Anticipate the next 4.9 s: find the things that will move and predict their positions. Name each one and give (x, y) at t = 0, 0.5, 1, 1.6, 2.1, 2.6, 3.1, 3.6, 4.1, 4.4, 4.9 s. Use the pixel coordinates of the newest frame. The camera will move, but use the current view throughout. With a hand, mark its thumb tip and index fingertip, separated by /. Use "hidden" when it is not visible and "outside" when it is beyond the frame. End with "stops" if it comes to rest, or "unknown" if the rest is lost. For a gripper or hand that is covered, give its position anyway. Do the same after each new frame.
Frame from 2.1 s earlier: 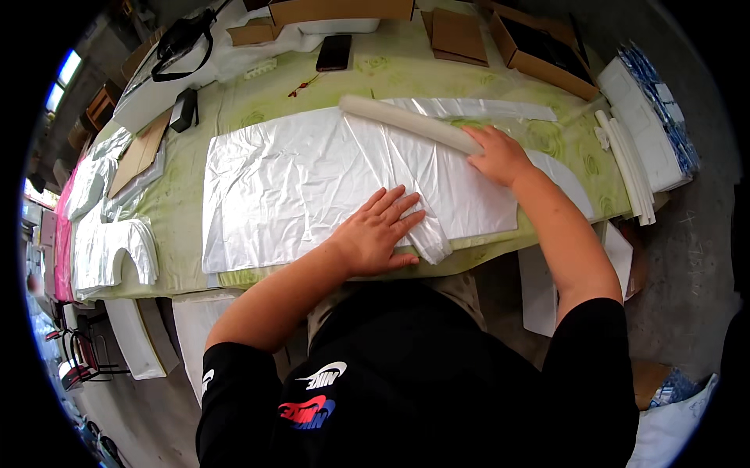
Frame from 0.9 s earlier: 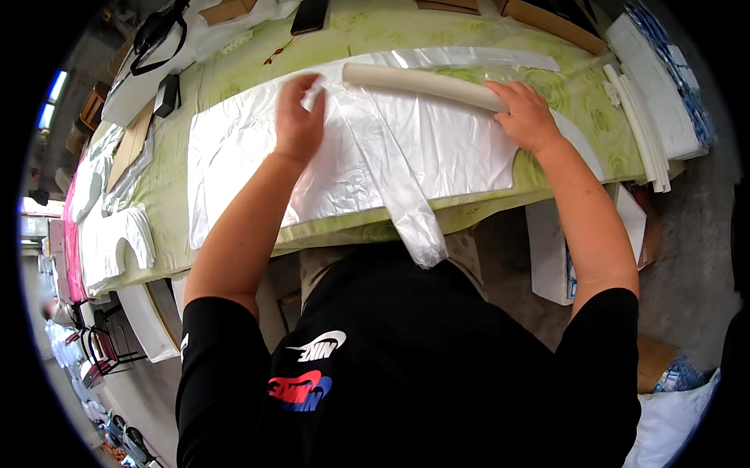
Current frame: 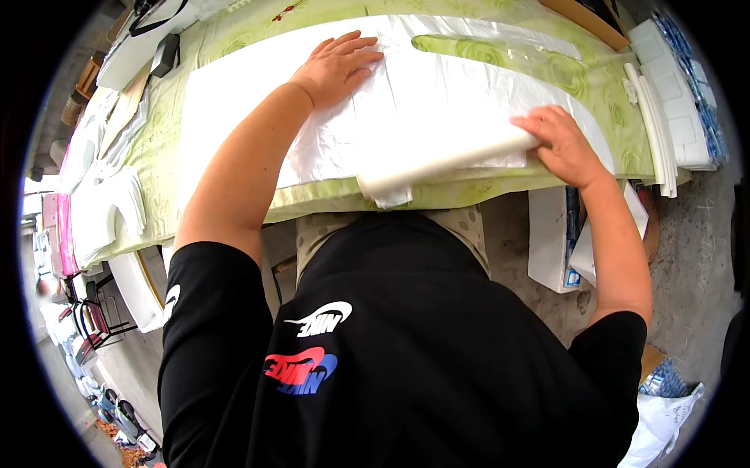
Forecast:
cream plastic tube: (457, 157) (500, 80) (507, 77) stops
folded white plastic bag: (384, 123) (388, 139) (385, 164) (386, 166) (373, 110) (368, 103) (379, 122) (387, 153) (391, 115) (395, 117) (389, 120)
left hand: (363, 69)/(377, 54) (368, 197)/(392, 145) (377, 189)/(394, 161) (365, 173)/(368, 158) (372, 151)/(343, 90) (396, 159)/(381, 103) (385, 172)/(382, 117) (356, 162)/(382, 139) (370, 134)/(361, 101) (388, 145)/(390, 105) (379, 153)/(375, 104)
right hand: (541, 148)/(517, 120) (544, 131)/(539, 95) (404, 184)/(391, 150) (401, 170)/(393, 158) (388, 132)/(404, 138) (389, 123)/(406, 128) (397, 152)/(411, 156) (412, 171)/(406, 151) (400, 133)/(419, 138) (401, 131)/(420, 130) (401, 132)/(405, 100)

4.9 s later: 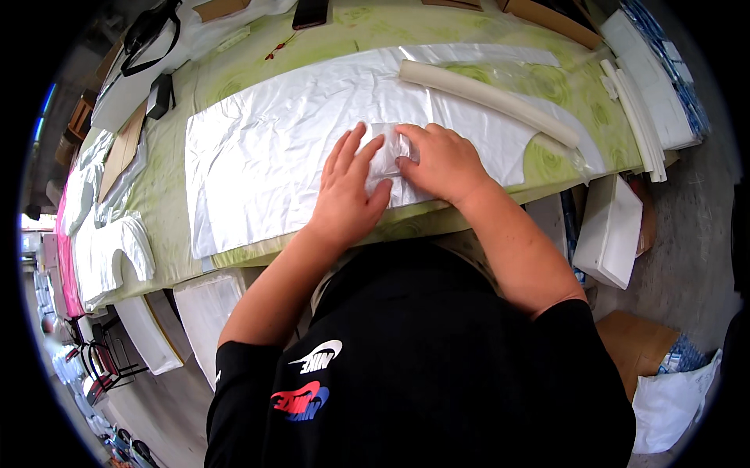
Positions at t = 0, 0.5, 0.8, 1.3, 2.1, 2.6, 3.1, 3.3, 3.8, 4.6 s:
folded white plastic bag: (390, 152) (366, 216) (361, 251) (380, 256) (379, 257) (379, 258) (382, 259) (381, 258) (382, 256) (376, 247)
left hand: (385, 185)/(376, 138) (330, 233)/(372, 231) (319, 224)/(382, 219) (326, 217)/(401, 220) (399, 281)/(406, 244) (404, 283)/(407, 245) (408, 289)/(410, 245) (408, 288)/(406, 245) (407, 283)/(407, 240) (388, 262)/(398, 235)
right hand: (402, 162)/(402, 130) (386, 219)/(378, 189) (372, 238)/(371, 201) (393, 249)/(390, 236) (389, 236)/(388, 230) (393, 228)/(390, 229) (397, 234)/(394, 234) (395, 239)/(393, 232) (400, 230)/(402, 231) (396, 221)/(400, 220)

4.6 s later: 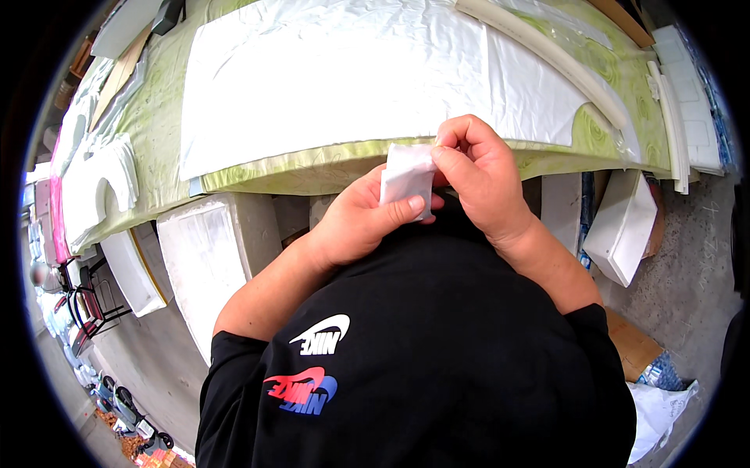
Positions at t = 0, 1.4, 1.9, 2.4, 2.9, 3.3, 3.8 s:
folded white plastic bag: (408, 179) (423, 168) (417, 167) (382, 154) (383, 145) (383, 147) (413, 153)
left hand: (422, 198)/(433, 170) (406, 186)/(422, 170) (392, 158)/(417, 150) (357, 130)/(390, 118) (332, 110)/(365, 96) (305, 116)/(403, 106) (305, 113)/(397, 111)
right hand: (437, 152)/(442, 152) (439, 132)/(450, 125) (429, 125)/(440, 112) (402, 165)/(405, 142) (402, 164)/(406, 139) (399, 166)/(407, 121) (429, 168)/(432, 139)

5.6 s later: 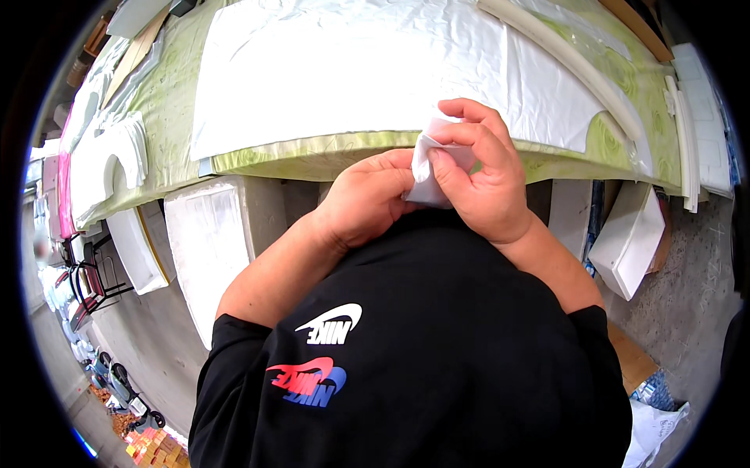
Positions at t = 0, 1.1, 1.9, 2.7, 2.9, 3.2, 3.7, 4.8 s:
folded white plastic bag: (436, 164) (438, 169) (441, 167) (383, 105) (387, 106) (387, 111) (392, 128) (386, 164)
left hand: (419, 176)/(447, 162) (418, 171)/(439, 168) (405, 177)/(421, 137) (371, 140)/(352, 89) (371, 140)/(353, 91) (373, 142)/(356, 92) (374, 137)/(357, 96) (375, 108)/(373, 89)
right hand: (437, 154)/(436, 137) (442, 146)/(447, 122) (459, 125)/(466, 102) (412, 153)/(423, 128) (415, 146)/(428, 126) (411, 150)/(421, 136) (416, 149)/(421, 149) (417, 177)/(426, 178)

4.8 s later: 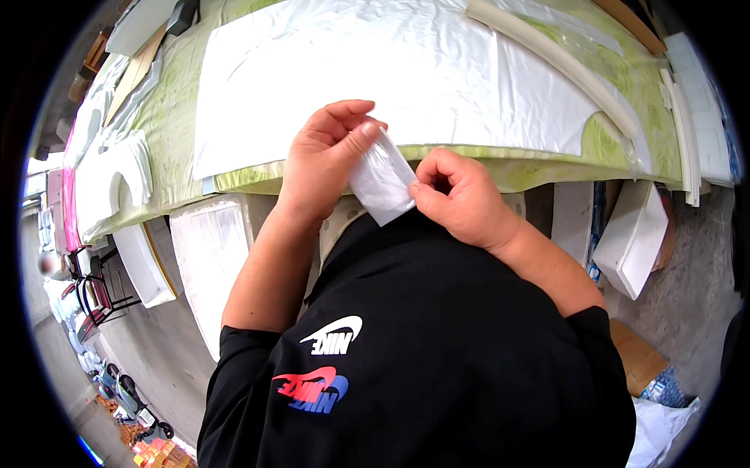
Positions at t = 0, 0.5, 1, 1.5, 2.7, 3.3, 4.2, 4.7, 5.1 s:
folded white plastic bag: (382, 179) (390, 155) (189, 148) (178, 154) stops
left hand: (369, 125)/(367, 105) (376, 177)/(364, 134) (179, 155)/(182, 136) (173, 150)/(169, 136) (192, 161)/(165, 138) (205, 161)/(181, 136) (208, 159)/(185, 135) (204, 161)/(176, 135) (200, 147)/(173, 125)
right hand: (413, 190)/(422, 191) (416, 172)/(426, 174) (413, 174)/(416, 173) (406, 176)/(411, 173) (414, 174)/(416, 169) (422, 165)/(424, 160) unknown

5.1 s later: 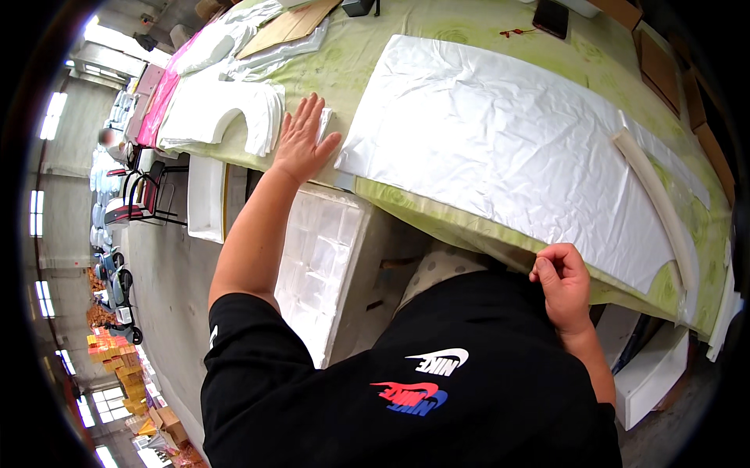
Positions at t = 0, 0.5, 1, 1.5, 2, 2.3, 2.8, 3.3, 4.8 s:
cream plastic tube: (663, 206) (663, 206) (663, 206) (663, 206) (663, 206) (663, 206) (663, 206) (663, 206) (607, 206)
right hand: (537, 262)/(539, 259) (538, 260)/(541, 257) (538, 259)/(539, 255) (539, 260)/(540, 256) (540, 260)/(541, 256) (539, 264)/(542, 259) (537, 264)/(539, 259) (563, 264)/(570, 260) (573, 281)/(596, 249)

